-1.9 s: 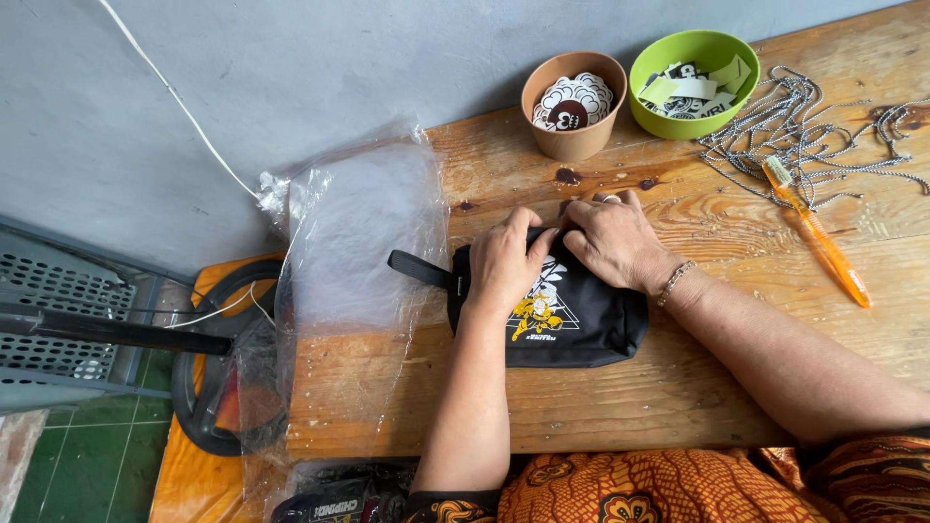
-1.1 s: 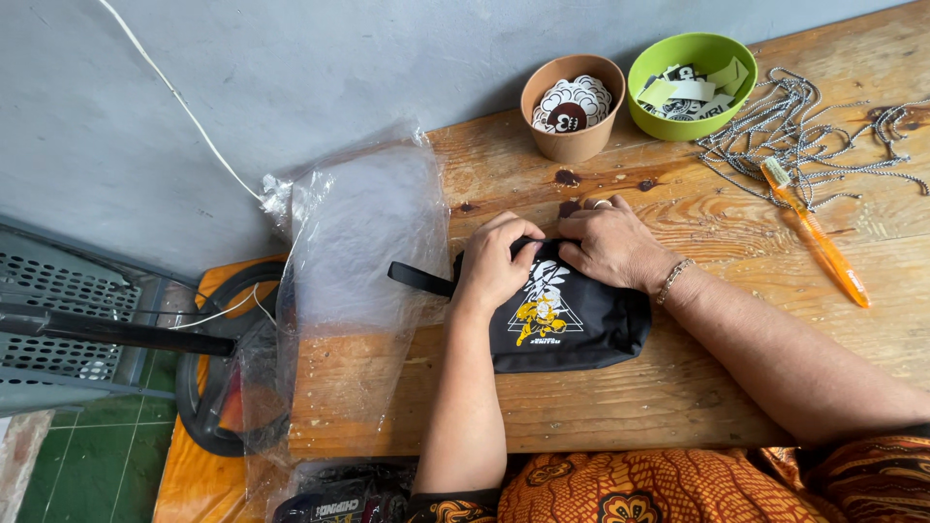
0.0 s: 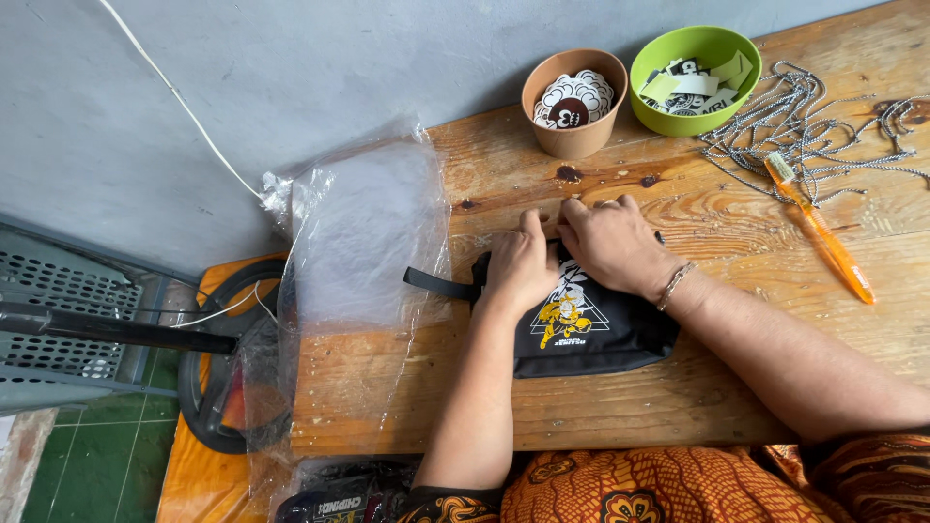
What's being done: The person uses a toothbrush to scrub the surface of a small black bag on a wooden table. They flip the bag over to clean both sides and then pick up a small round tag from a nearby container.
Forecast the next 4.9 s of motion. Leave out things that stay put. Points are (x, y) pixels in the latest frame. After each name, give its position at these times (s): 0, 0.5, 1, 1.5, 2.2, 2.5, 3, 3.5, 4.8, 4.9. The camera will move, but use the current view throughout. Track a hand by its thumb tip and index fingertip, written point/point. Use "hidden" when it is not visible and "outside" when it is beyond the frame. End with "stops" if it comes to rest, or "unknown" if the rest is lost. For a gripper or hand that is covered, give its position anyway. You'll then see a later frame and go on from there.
black printed pouch bag: (577, 309) (583, 312) (588, 313) (586, 305) (593, 295) (602, 278) (592, 285) (584, 276) stops
orange toothbrush: (820, 228) (820, 228) (820, 228) (820, 228) (820, 228) (820, 228) (820, 228) (820, 228) (787, 196) (750, 184)
left hand: (553, 249)/(542, 221) (553, 248)/(542, 216) (558, 258)/(546, 210) (550, 257)/(550, 211) (618, 262)/(596, 230) (618, 269)/(591, 236) (615, 258)/(597, 215) (595, 260)/(579, 213) (596, 252)/(572, 209) (596, 251)/(572, 207)
right hand: (562, 229)/(574, 226) (567, 241)/(576, 235) (571, 245)/(586, 237) (587, 260)/(587, 242) (600, 293)/(599, 240) (612, 274)/(609, 221) (612, 266)/(622, 203) (580, 300)/(594, 230) (790, 211)/(788, 206) (750, 188)/(736, 183)

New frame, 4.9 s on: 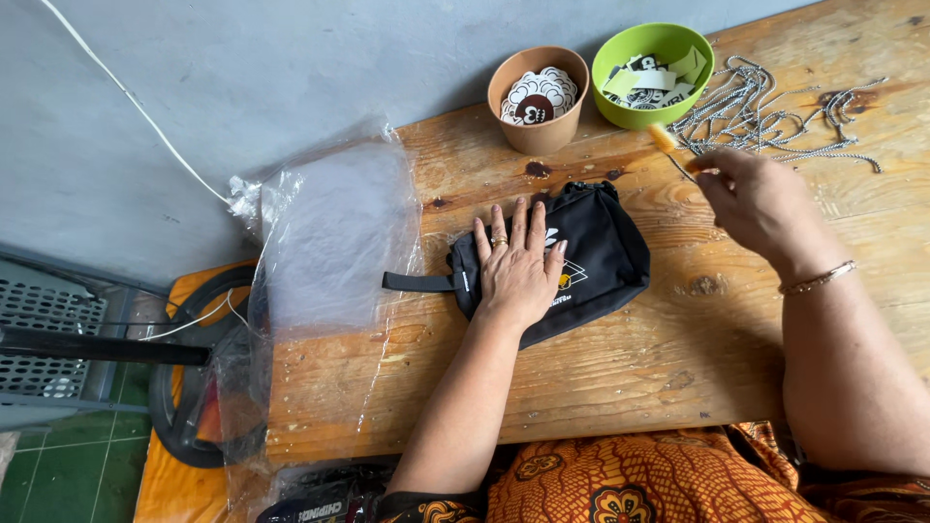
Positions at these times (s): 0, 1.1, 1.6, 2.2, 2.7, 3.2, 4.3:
black printed pouch bag: (552, 264) (566, 263) (565, 255) stops
orange toothbrush: (705, 174) (668, 205) (708, 218) (620, 211) (670, 183) (555, 205) (667, 214)
left hand: (563, 244)/(539, 202) (560, 239)/(534, 186) (614, 294)/(552, 205) (623, 297)/(608, 240) (624, 301)/(631, 251) (628, 303)/(626, 257) (550, 235)/(552, 196)
right hand: (706, 178)/(694, 174) (680, 209)/(674, 218) (712, 213)/(753, 226) (616, 210)/(641, 204) (677, 181)/(699, 174) (554, 207)/(565, 196) (678, 215)/(684, 212)

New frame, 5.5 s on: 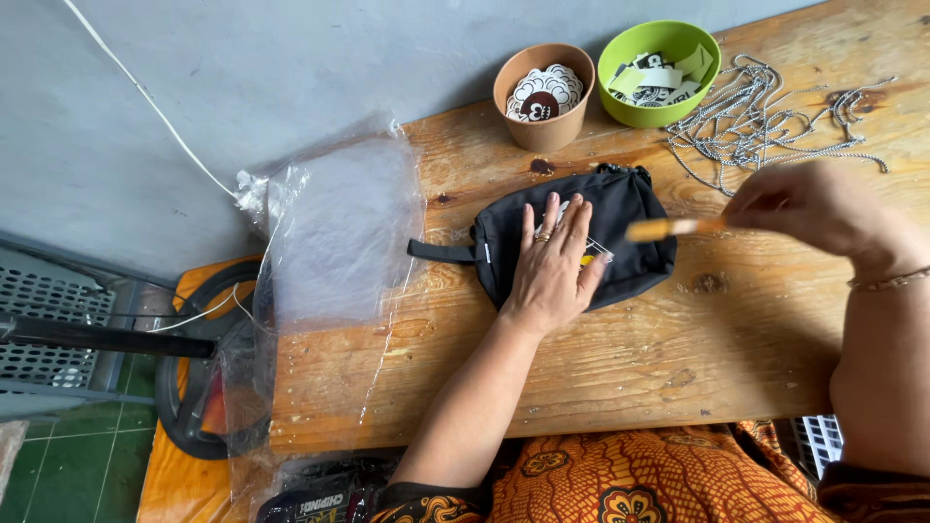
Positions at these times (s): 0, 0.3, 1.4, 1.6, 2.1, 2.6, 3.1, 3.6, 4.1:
orange toothbrush: (712, 224) (703, 223) (671, 218) (683, 180) (661, 193) (670, 180) (680, 167) (628, 210) (665, 223)
left hand: (606, 258)/(589, 206) (615, 273)/(604, 215) (617, 255)/(600, 251) (609, 261)/(599, 242) (615, 256)/(595, 253) (627, 258)/(531, 196) (625, 273)/(531, 200) (633, 264)/(536, 201) (637, 270)/(537, 199)
right hand: (733, 223)/(731, 221) (748, 181)/(756, 175) (691, 216)/(687, 215) (696, 183)/(699, 181) (668, 194)/(679, 190) (686, 171)/(696, 167) (678, 182)/(670, 175) (645, 218)/(629, 210) (692, 219)/(672, 218)

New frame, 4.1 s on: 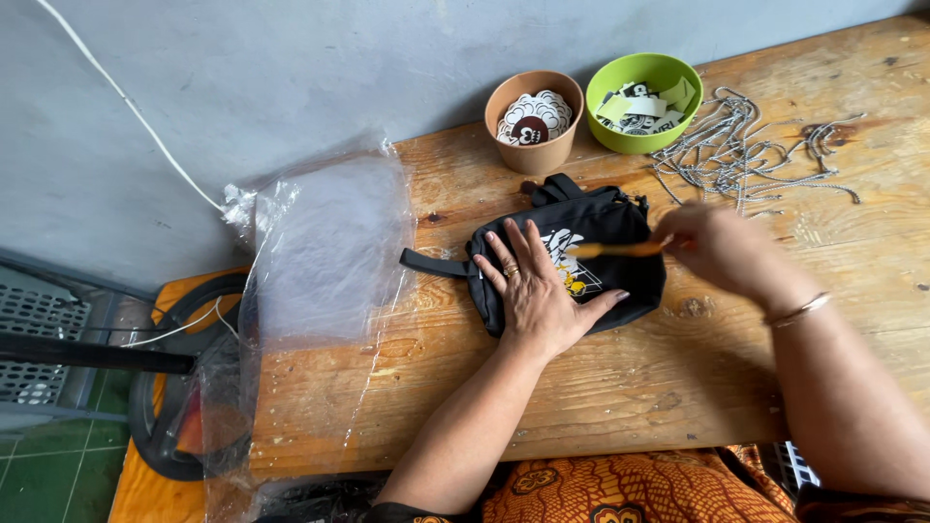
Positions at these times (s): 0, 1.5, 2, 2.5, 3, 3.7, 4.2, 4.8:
orange toothbrush: (650, 248) (646, 214) (547, 198) (521, 250) (545, 264) (537, 256) (549, 231) (659, 204)
left hand: (622, 295)/(525, 224) (602, 292)/(578, 247) (602, 295)/(579, 246) (602, 299)/(579, 256) (606, 299)/(582, 243) (603, 298)/(579, 244) (603, 295)/(580, 244) (594, 288)/(531, 237)
right hand: (675, 245)/(655, 243) (677, 214)/(668, 205) (562, 193)/(556, 191) (543, 241)/(528, 238) (563, 244)/(558, 246) (556, 240)/(546, 240) (563, 213)/(556, 219) (687, 201)/(677, 197)

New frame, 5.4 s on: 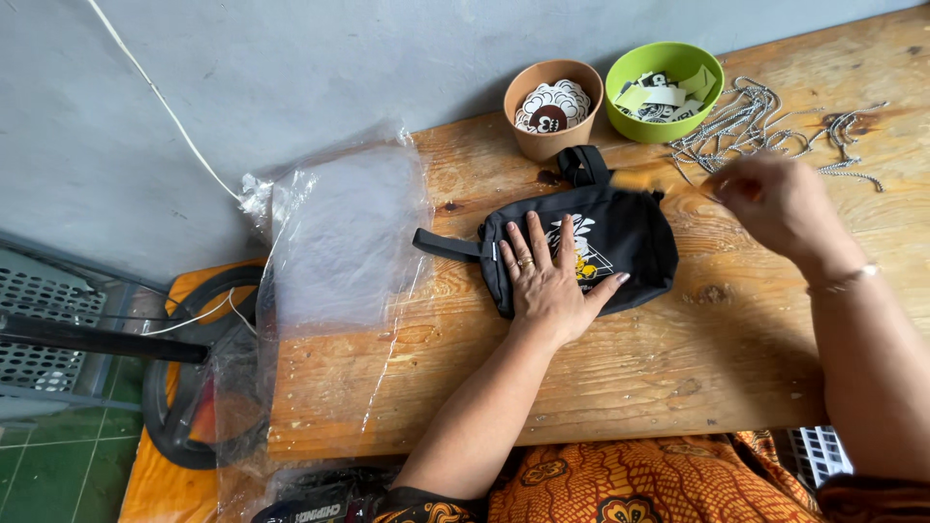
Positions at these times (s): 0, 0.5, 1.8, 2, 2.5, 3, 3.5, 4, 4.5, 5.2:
black printed pouch bag: (578, 250) (579, 245) (591, 287) (588, 291) (588, 290) (592, 298) (587, 307) (599, 334) (585, 321) (600, 327)
orange toothbrush: (695, 186) (681, 247) (666, 216) (688, 170) (603, 185) (611, 190) (593, 206) (590, 234) (600, 235) (606, 220)
left hand: (621, 275)/(565, 215) (609, 265)/(565, 220) (598, 273)/(573, 257) (574, 254)/(556, 216) (584, 236)/(579, 237) (603, 253)/(565, 205) (600, 255)/(579, 236) (616, 261)/(591, 246) (588, 264)/(564, 259) (536, 282)/(561, 260)
right hand: (719, 190)/(709, 185) (700, 245)/(691, 240) (657, 264)/(669, 232) (660, 203)/(678, 200) (603, 212)/(611, 207) (601, 219)/(596, 208) (590, 231)/(579, 209) (611, 263)/(588, 241) (624, 265)/(613, 231) (620, 264)/(613, 241)

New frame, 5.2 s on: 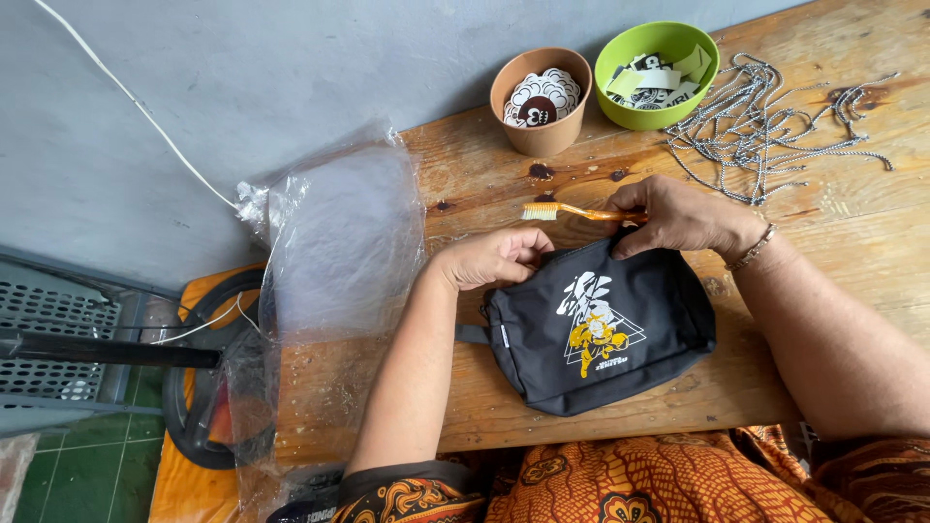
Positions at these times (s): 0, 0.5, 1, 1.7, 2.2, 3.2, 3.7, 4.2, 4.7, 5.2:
black printed pouch bag: (599, 324) (607, 319) (600, 304) (612, 304) (615, 312) (600, 314) (591, 326) (592, 327) (634, 336) (618, 324)
orange toothbrush: (600, 215) (599, 205) (606, 195) (595, 189) (603, 222) (664, 194) stops
left hand: (532, 281)/(556, 257) (567, 289)/(577, 264) (559, 323)/(549, 293) (570, 306)/(567, 282) (594, 266)/(565, 245) (580, 269)/(561, 249) (548, 260)/(530, 287) (546, 255)/(523, 265) (551, 280)/(543, 297) (559, 290)/(556, 273)
right hand: (617, 259)/(609, 236) (614, 248)/(605, 223) (620, 237)/(618, 214) (597, 215)/(594, 206) (613, 256)/(597, 234) (587, 259)/(578, 247) (597, 269)/(581, 266) (600, 272)/(576, 257) (631, 262)/(609, 261) (582, 296)/(581, 274)

